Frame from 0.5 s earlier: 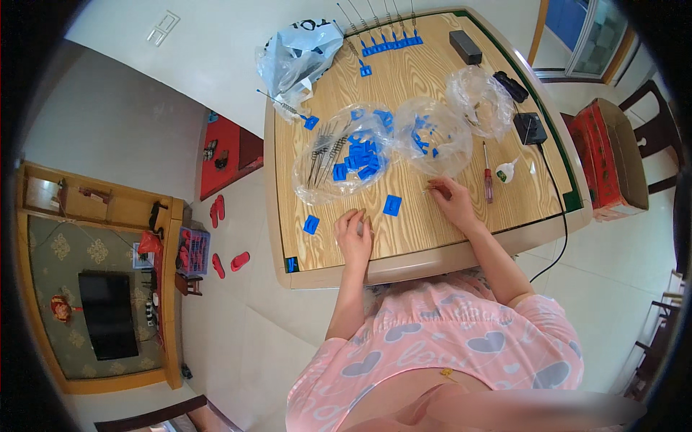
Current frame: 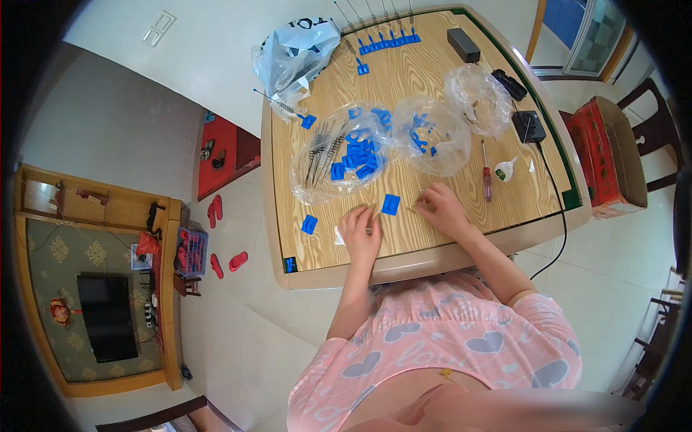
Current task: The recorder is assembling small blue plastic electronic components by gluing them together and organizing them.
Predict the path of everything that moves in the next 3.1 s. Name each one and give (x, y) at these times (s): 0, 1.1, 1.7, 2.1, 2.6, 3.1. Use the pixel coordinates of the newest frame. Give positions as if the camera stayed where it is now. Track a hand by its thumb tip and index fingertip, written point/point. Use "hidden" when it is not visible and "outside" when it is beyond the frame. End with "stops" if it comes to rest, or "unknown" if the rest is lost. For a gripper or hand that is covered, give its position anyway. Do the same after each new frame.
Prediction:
tiny blue plastic insert: hidden hidden (391, 213) (370, 211) (364, 208) (363, 208)
thin black coiled antenna rod: hidden hidden hidden hidden (326, 163) (313, 172)
left hand: (378, 219)/(372, 207) (407, 210)/(395, 190) (392, 221)/(392, 210) (371, 215)/(369, 209) (365, 212)/(361, 204) (367, 212)/(361, 204)
right hand: (420, 206)/(425, 199) (430, 140)/(432, 136) (399, 217)/(401, 212) (397, 209)/(395, 204) (340, 164)/(335, 161) (328, 155)/(324, 151)

